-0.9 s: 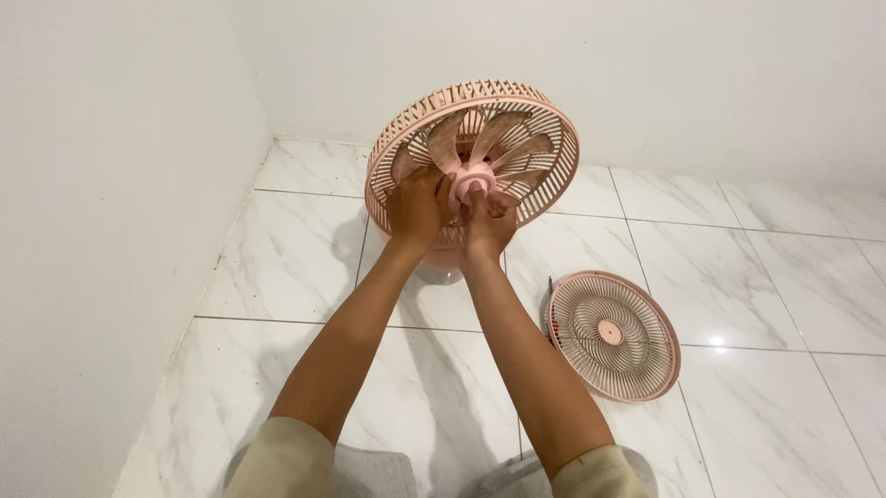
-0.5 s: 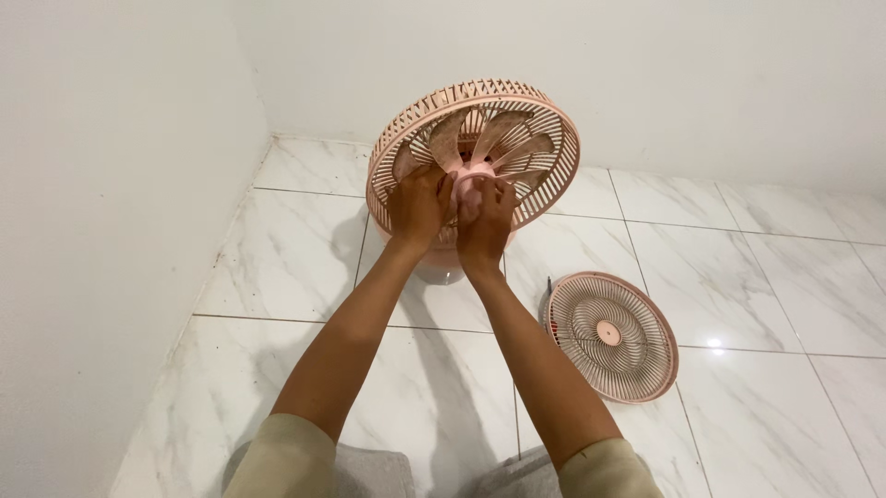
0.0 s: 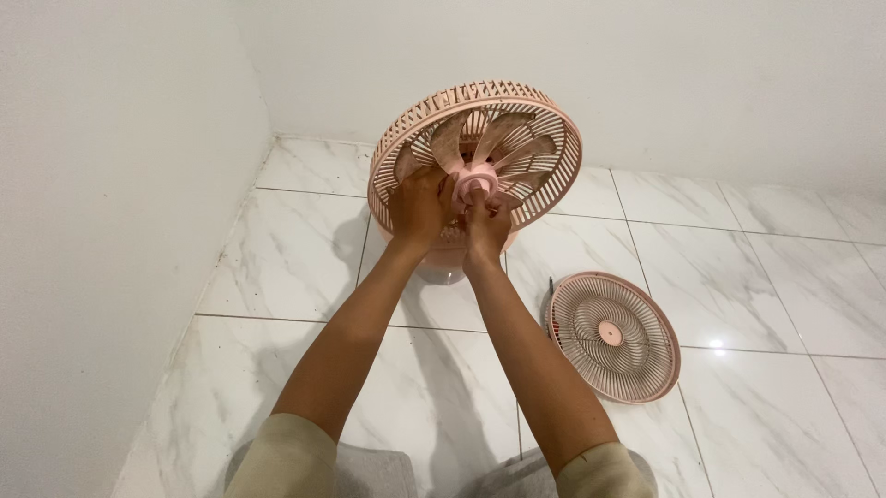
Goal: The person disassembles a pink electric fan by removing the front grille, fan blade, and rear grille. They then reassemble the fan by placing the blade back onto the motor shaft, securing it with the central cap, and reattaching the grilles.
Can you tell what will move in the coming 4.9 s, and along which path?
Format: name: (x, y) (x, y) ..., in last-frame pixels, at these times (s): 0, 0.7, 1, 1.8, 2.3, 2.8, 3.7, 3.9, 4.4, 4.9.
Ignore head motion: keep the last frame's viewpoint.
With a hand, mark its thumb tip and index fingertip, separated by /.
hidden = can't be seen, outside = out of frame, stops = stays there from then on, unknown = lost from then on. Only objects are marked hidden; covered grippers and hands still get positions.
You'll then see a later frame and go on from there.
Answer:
pink electric fan: (475, 167) (476, 167) (475, 167) (475, 167) (475, 168) (473, 167) (470, 168) (470, 173) (480, 187) (480, 187)
left hand: (455, 175)/(447, 178) (456, 174)/(449, 177) (455, 176)/(449, 177) (454, 177)/(447, 184) (453, 177)/(447, 179) (448, 176)/(442, 183) (449, 181)/(444, 164) (448, 205)/(439, 172) (474, 261)/(468, 218) (546, 296)/(547, 258)
right hand: (474, 187)/(480, 198) (491, 183)/(481, 193) (468, 187)/(490, 191) (482, 183)/(484, 198) (468, 189)/(487, 187) (458, 192)/(485, 183) (459, 198)/(485, 185) (468, 214)/(490, 187) (494, 270)/(516, 219) (566, 310)/(598, 266)

